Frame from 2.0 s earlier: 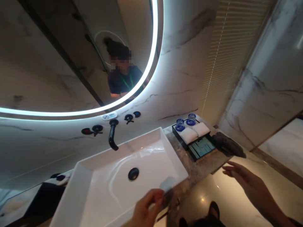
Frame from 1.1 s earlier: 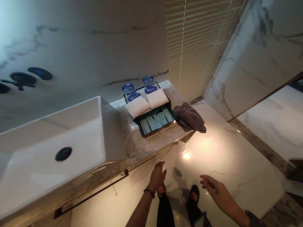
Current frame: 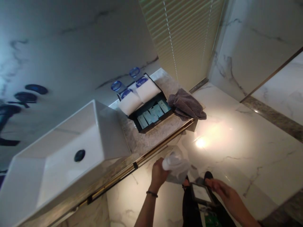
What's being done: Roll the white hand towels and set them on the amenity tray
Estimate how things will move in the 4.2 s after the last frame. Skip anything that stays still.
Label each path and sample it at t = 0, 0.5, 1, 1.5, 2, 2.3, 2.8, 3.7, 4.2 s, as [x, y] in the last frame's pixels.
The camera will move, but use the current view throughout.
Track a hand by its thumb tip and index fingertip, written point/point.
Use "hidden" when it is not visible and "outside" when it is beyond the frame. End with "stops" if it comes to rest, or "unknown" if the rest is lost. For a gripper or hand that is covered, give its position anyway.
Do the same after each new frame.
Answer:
white hand towel: [176, 166] [189, 196] outside outside outside hidden outside outside [213, 218]
left hand: [167, 168]/[166, 164] [182, 202]/[172, 202] unknown
right hand: [215, 183]/[209, 181] outside/[200, 225] outside/[229, 192] outside/[269, 153] unknown

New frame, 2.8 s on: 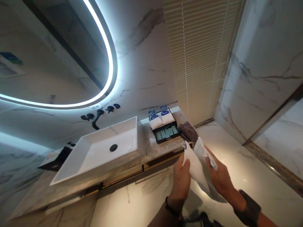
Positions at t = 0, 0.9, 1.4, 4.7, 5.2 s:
white hand towel: [200, 167] [198, 165] [186, 168] hidden hidden
white hand towel: hidden hidden hidden [190, 169] [197, 164]
left hand: [192, 160]/[195, 154] [193, 166]/[195, 157] [182, 164]/[183, 158] [171, 163]/[170, 157] [189, 167]/[192, 164]
right hand: [204, 160]/[202, 149] [200, 167]/[196, 158] [189, 163]/[186, 156] [191, 170]/[197, 169] [210, 177]/[213, 169]

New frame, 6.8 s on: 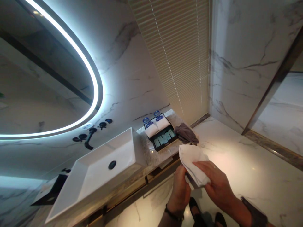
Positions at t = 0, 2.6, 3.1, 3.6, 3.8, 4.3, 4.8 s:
white hand towel: [194, 164] [213, 147] [212, 171] [196, 165] [196, 165] [195, 164] [190, 153]
left hand: [189, 165]/[193, 166] [130, 143]/[130, 148] [142, 162]/[139, 163] [187, 160]/[187, 154] [191, 160]/[189, 152] [188, 156]/[190, 152] [185, 160]/[181, 140]
right hand: [204, 176]/[194, 165] [283, 112]/[298, 124] unknown

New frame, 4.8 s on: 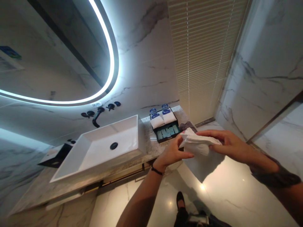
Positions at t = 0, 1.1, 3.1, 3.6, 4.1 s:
white hand towel: [201, 151] [211, 190] [206, 186] [195, 181] [197, 174]
left hand: [194, 157]/[192, 137] [226, 222]/[226, 214] [215, 208]/[217, 194] [194, 184]/[196, 176] [197, 166]/[195, 159]
right hand: [210, 148]/[197, 136] [205, 161]/[201, 172] [206, 167]/[195, 170] [209, 165]/[195, 173] [203, 167]/[198, 164]

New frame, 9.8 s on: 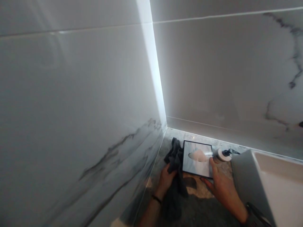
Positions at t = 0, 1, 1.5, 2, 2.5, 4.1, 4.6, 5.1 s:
dark gray cleaning cloth: [176, 167] [202, 135] [171, 150] [200, 196] [236, 165] [225, 200] [187, 191] [300, 197]
white soap dispenser with black pump: [223, 155] [223, 155] [223, 155] [223, 155] [249, 149] [234, 164] [231, 154] [271, 160]
left hand: [176, 166]/[176, 160] [201, 138]/[202, 136] [177, 151]/[177, 149] [200, 221]/[203, 216] [235, 168]/[231, 163] [218, 199]/[222, 190] [180, 198]/[184, 187] outside/[297, 173]
right hand: [207, 175]/[211, 160] [206, 178]/[206, 153] [206, 178]/[206, 153] [213, 170]/[213, 152] [252, 147]/[249, 144] [235, 160]/[234, 159] [226, 151]/[224, 146] outside

